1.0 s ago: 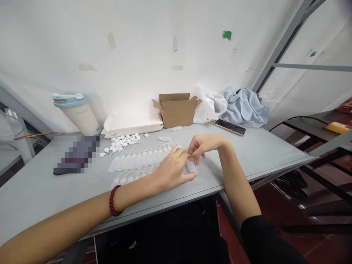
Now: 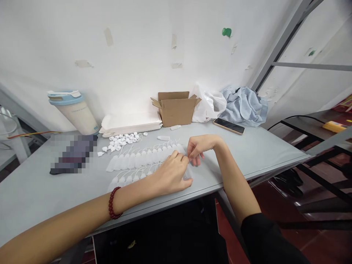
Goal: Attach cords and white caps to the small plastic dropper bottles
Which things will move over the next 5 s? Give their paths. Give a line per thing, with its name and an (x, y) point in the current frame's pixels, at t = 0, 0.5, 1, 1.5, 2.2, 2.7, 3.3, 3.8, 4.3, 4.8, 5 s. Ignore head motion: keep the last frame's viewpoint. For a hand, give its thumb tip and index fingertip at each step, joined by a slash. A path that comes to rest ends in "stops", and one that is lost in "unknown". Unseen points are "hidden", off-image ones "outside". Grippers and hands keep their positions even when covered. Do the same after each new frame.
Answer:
translucent dropper bottle: (163, 138) (163, 138) (163, 138) (163, 134) (150, 137) (150, 139) (152, 139) (160, 132) (180, 137) (187, 149) (186, 149)
left hand: (191, 179)/(188, 171) (155, 142)/(153, 142) (135, 140)/(140, 140) (134, 139)/(140, 136) (145, 141)/(149, 135) (145, 141)/(149, 136) (147, 146)/(155, 138) (163, 141)/(163, 127) (184, 140)/(183, 135) (189, 154)/(189, 149) (188, 154)/(188, 149)
right hand: (189, 163)/(192, 165) (180, 142)/(184, 146) (165, 137)/(161, 136) (167, 136)/(162, 132) (155, 142)/(153, 134) (155, 143)/(153, 135) (153, 142)/(152, 133) (159, 136)/(160, 129) (179, 133)/(180, 135) (185, 147)/(188, 149) (185, 148)/(188, 149)

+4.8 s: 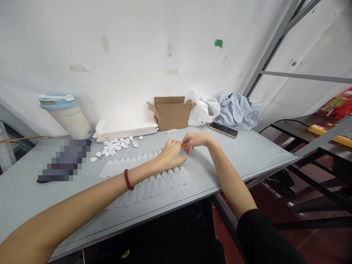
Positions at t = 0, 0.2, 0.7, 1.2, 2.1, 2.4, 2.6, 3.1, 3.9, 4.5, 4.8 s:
translucent dropper bottle: (172, 131) (172, 131) (172, 131) (171, 132) (165, 127) (155, 134) (152, 137) (147, 142) (146, 144) stops
thin white cord: hidden hidden hidden hidden (129, 134) (138, 137) (141, 140) (139, 140) (137, 139) (141, 142) (141, 143)
left hand: (185, 157)/(185, 152) (184, 158)/(184, 152) (178, 151)/(175, 145) (126, 139)/(129, 139) (129, 134)/(131, 136) (140, 139)/(139, 137) (140, 140)/(140, 140) (141, 141)/(140, 139) (141, 144)/(142, 143) (145, 141)/(145, 141) (144, 143)/(145, 140)
right hand: (181, 151)/(184, 152) (181, 151)/(184, 153) (182, 149)/(187, 151) (173, 131)/(168, 128) (165, 127)/(162, 124) (158, 135)/(161, 132) (154, 138)/(159, 135) (151, 143)/(155, 141) (150, 144)/(155, 143) (149, 143)/(157, 142) (146, 149)/(154, 148)

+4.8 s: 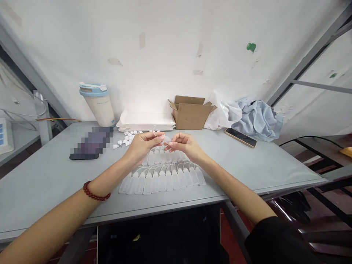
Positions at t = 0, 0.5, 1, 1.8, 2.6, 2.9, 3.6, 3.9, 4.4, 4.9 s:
white bottle cap: hidden hidden hidden hidden hidden (131, 134) (162, 138) (164, 141) stops
thin white cord: (163, 137) (163, 135) (165, 134) (165, 130) (173, 128) (173, 128) (165, 134) (163, 134) hidden hidden
left hand: (166, 138)/(166, 135) (167, 141)/(168, 135) (168, 139)/(169, 140) (156, 141)/(157, 140) (120, 146)/(121, 145) (135, 138)/(134, 137) (166, 139)/(163, 137) (166, 140)/(163, 139) (167, 138)/(163, 148) (168, 143)/(165, 147)
right hand: (168, 144)/(174, 144) (169, 142)/(170, 139) (165, 147)/(168, 136) (169, 140)/(166, 136) (170, 139)/(170, 136) (170, 139)/(170, 136) (165, 146)/(163, 141) stops

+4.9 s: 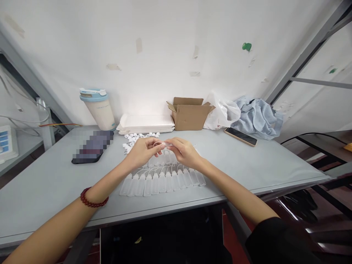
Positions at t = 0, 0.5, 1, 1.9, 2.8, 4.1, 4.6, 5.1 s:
translucent dropper bottle: (169, 145) (170, 146) (170, 146) (169, 142) (170, 143) (186, 131) (183, 132) (184, 135)
white bottle cap: (164, 144) (165, 146) (165, 146) (164, 144) (163, 145) (181, 130) (178, 133) (178, 134)
left hand: (167, 145)/(165, 149) (167, 144)/(166, 149) (167, 145)/(165, 149) (167, 141)/(165, 151) (166, 140)/(164, 153) (133, 139)/(135, 141) (135, 146)/(137, 148) (133, 145)/(136, 142)
right hand: (169, 147)/(162, 144) (169, 145)/(165, 141) (167, 143)/(166, 140) (169, 141)/(167, 141) (168, 145)/(166, 142) (187, 131)/(187, 131) (189, 134)/(185, 134) (195, 143)/(198, 147)

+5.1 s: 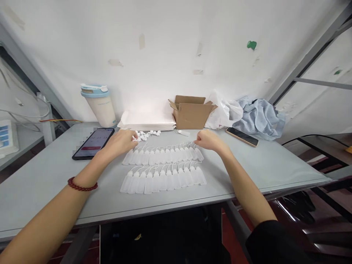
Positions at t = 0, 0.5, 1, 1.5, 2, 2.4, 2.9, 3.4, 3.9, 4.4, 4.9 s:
translucent dropper bottle: (199, 154) (200, 155) (191, 140) (172, 148) (171, 147) (172, 145) stops
white bottle cap: hidden (141, 133) (157, 139) (165, 142) (166, 144) stops
left hand: (134, 143)/(137, 139) (142, 136)/(143, 138) (160, 139)/(160, 138) (166, 141)/(165, 139) (167, 143)/(165, 143) (167, 143)/(163, 142) (167, 140)/(166, 147) (169, 144)/(169, 149) (168, 141)/(164, 151) (169, 143)/(167, 149) (170, 144)/(167, 151)
right hand: (196, 142)/(200, 146) (199, 156)/(207, 156) (189, 140)/(192, 141) (173, 153)/(170, 155) (172, 150)/(170, 154) (171, 143)/(171, 143) (171, 142)/(173, 143) (172, 140)/(173, 143) (170, 143)/(170, 143) (172, 140)/(171, 143) (173, 140)/(171, 145)

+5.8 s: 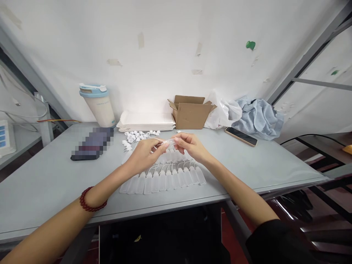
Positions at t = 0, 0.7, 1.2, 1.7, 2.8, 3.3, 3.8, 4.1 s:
translucent dropper bottle: (173, 143) (173, 144) (182, 132) (187, 133) (184, 130) stops
white bottle cap: (167, 144) (167, 147) (177, 130) (180, 132) (178, 131) stops
left hand: (170, 144)/(167, 153) (167, 149)/(165, 154) (146, 134)/(149, 136) (124, 147)/(129, 146) (128, 148)/(130, 147) (128, 148)/(128, 149) unknown
right hand: (174, 138)/(172, 142) (173, 138)/(180, 148) (182, 128)/(182, 132) (186, 136)/(187, 133) (189, 135)/(183, 134) (188, 136)/(181, 135) (194, 149)/(201, 152) (192, 152)/(200, 155)

